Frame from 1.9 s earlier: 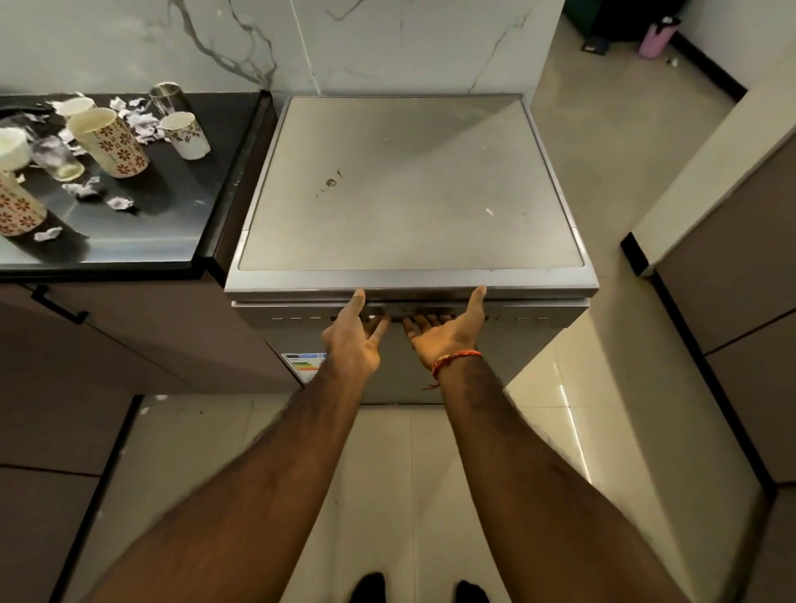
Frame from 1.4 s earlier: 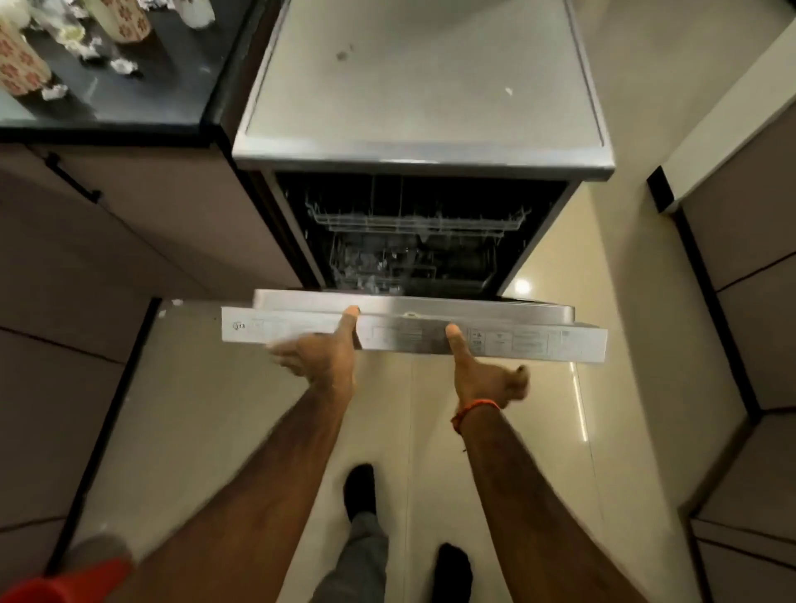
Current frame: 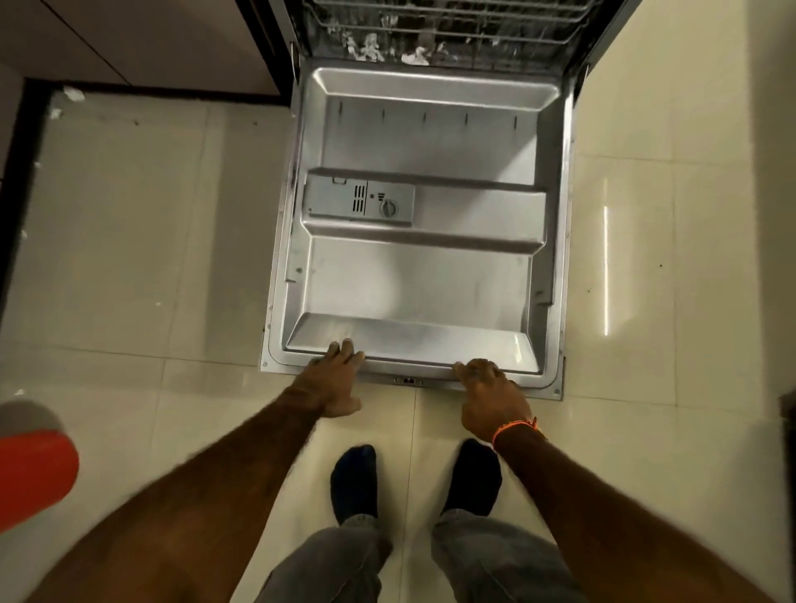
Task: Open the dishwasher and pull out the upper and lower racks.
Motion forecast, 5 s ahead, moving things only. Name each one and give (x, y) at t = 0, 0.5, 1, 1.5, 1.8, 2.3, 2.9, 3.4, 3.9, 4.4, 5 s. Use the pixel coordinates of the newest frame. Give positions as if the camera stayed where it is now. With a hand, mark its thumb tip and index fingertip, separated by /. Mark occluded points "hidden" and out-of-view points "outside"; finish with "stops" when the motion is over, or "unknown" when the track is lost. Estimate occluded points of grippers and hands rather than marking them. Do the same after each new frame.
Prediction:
lower wire dishwasher rack: (442, 37) (442, 37) (442, 37) (446, 34) (440, 85) (434, 162) stops
left hand: (361, 403)/(360, 348) (392, 147)/(369, 75) (374, 48)/outside (343, 106)/(370, 85) (335, 195)/(354, 192) (322, 304)/(337, 303) outside outside outside (237, 75)/(303, 73) (232, 193)/(276, 161)
right hand: (472, 409)/(460, 368) (506, 167)/(517, 102) (520, 41)/outside (523, 106)/(510, 110) (516, 223)/(498, 221) (502, 326)/(481, 313) outside outside outside (696, 183)/(635, 132) (670, 268)/(609, 208)

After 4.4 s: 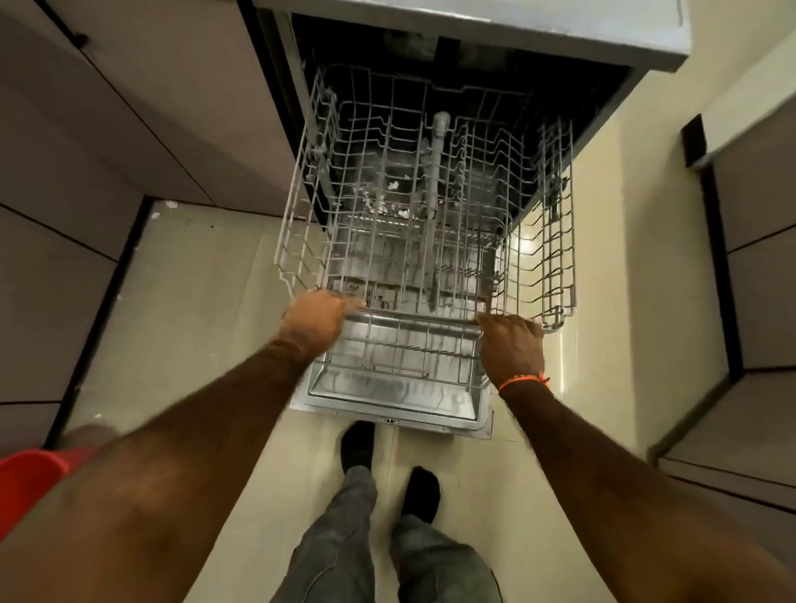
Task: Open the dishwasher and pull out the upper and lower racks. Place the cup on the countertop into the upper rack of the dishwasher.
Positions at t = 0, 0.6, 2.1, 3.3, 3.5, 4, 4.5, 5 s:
upper wire dishwasher rack: (429, 211) (424, 234) (363, 156) stops
cream mug with red flowers: hidden hidden outside outside outside (199, 1) (302, 246) (305, 259)
left hand: (344, 299)/(363, 291) (339, 337)/(350, 322) outside outside outside (179, 3)/outside (270, 208)/(301, 239) (283, 218)/(310, 247)
right hand: (496, 342)/(481, 318) (482, 372)/(468, 347) outside outside outside (175, 34)/(265, 57) (280, 251)/(336, 259) (282, 255)/(337, 267)

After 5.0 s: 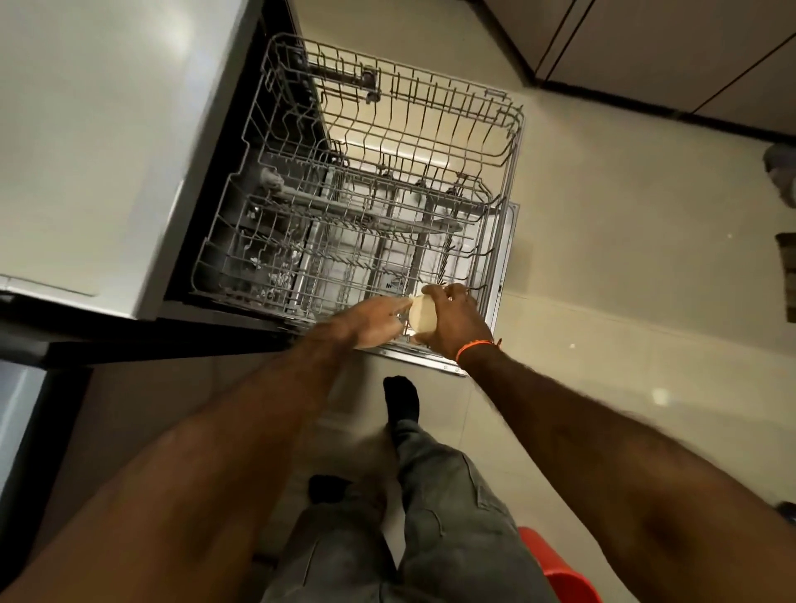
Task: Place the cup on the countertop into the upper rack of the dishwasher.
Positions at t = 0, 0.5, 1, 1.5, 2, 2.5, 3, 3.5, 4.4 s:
cream mug with red flowers: outside outside outside outside outside (191, 209) (351, 287) (352, 299) (357, 298)
left hand: (390, 328)/(412, 308) (317, 318)/(286, 233) outside outside outside (130, 252)/(99, 199) (333, 253)/(347, 261) (337, 243)/(346, 265) outside
right hand: (413, 341)/(427, 288) (300, 271)/(311, 198) outside outside outside (179, 256)/(203, 160) (348, 318)/(352, 257) (356, 326)/(352, 269) outside

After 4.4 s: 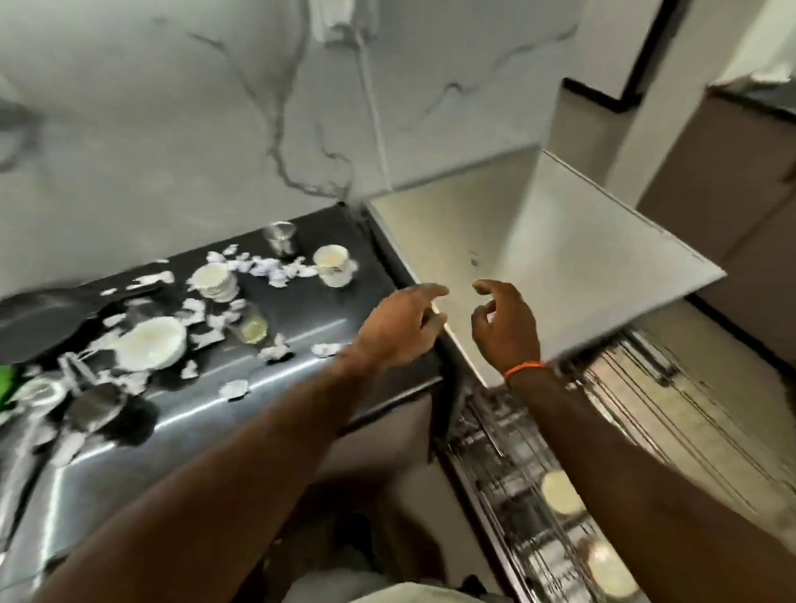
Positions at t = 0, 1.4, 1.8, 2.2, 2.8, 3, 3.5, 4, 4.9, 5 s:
small clear glass: (247, 323) (510, 328) (671, 472) (631, 514) (626, 511) (625, 514) hidden hidden hidden hidden
small white patterned cup: (333, 265) (333, 265) (333, 265) (333, 265) (333, 265) (333, 265) (333, 265) (333, 265) (431, 259) (484, 264)
left hand: (444, 315)/(448, 288) (492, 336)/(495, 310) (636, 445)/(644, 439) (654, 493)/(643, 507) (659, 482)/(633, 495) (659, 481)/(635, 493) (643, 409)/(642, 385) (347, 273)/(343, 251) (427, 250)/(425, 246) (464, 250)/(470, 252)
right hand: (482, 313)/(475, 288) (517, 358)/(529, 323) (661, 484)/(686, 465) (617, 513)/(644, 508) (614, 511)/(646, 505) (611, 514)/(654, 511) (652, 436)/(668, 417) (387, 295)/(395, 266) (418, 278)/(439, 242) (466, 289)/(493, 252)

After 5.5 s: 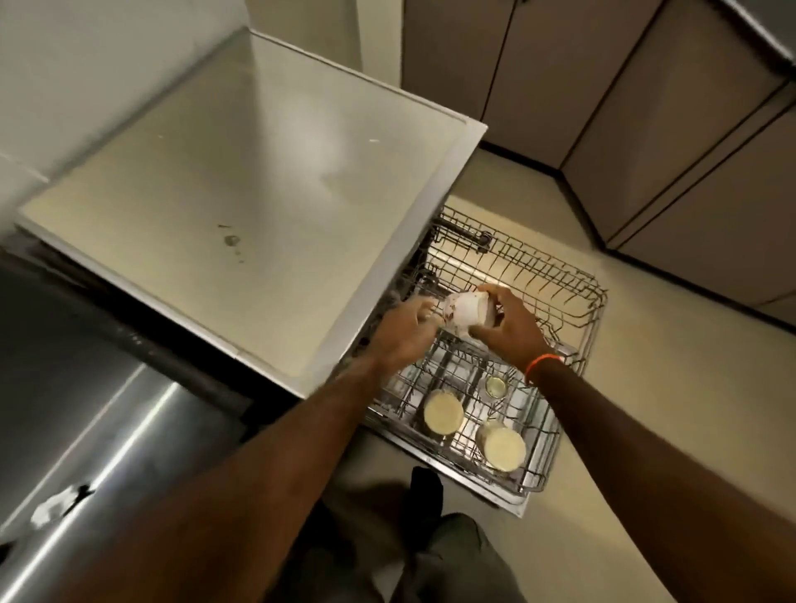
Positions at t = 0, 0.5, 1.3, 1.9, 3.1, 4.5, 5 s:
small white patterned cup: (468, 311) (449, 363) stops
small white patterned cup: outside outside outside outside outside (417, 343) (419, 347)
left hand: (437, 317)/(436, 300) (427, 367)/(434, 348) (446, 364)/(441, 325) (81, 366)/(31, 314) outside (397, 347)/(393, 331) (396, 356)/(397, 332)
right hand: (468, 334)/(481, 293) (443, 379)/(457, 347) (456, 368)/(473, 325) (131, 338)/(114, 292) outside (409, 352)/(420, 320) (413, 353)/(425, 329)

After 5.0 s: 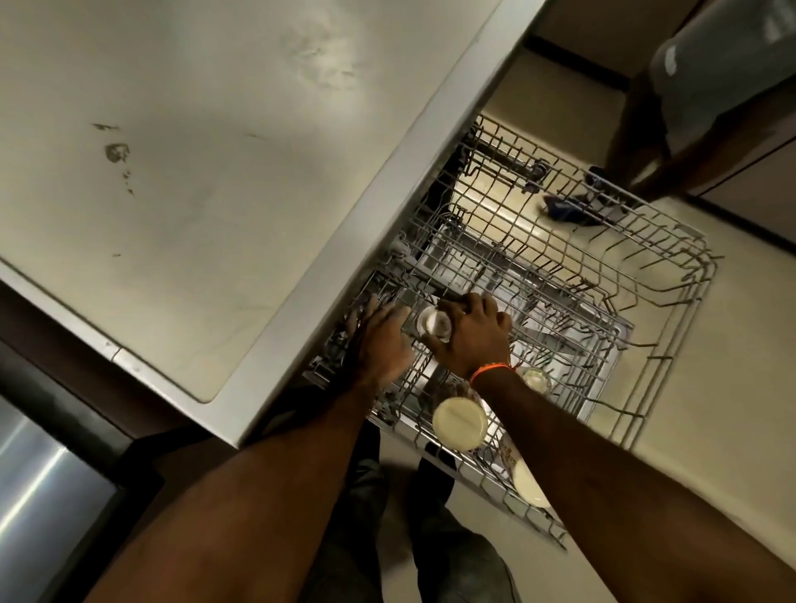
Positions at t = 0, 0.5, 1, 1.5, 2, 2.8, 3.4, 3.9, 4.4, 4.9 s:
small steel cup: outside outside outside outside outside (324, 325) (394, 378) stops
left hand: (402, 336)/(405, 303) (444, 347)/(426, 282) outside outside outside (225, 398)/(197, 351) (368, 356)/(378, 358) (352, 381)/(361, 362) (383, 439)/(351, 360) outside
right hand: (424, 335)/(444, 300) (479, 323)/(499, 275) (100, 306)/(64, 247) outside outside (334, 403)/(346, 273) (386, 410)/(398, 352) (405, 408)/(397, 346) (428, 388)/(438, 328) outside

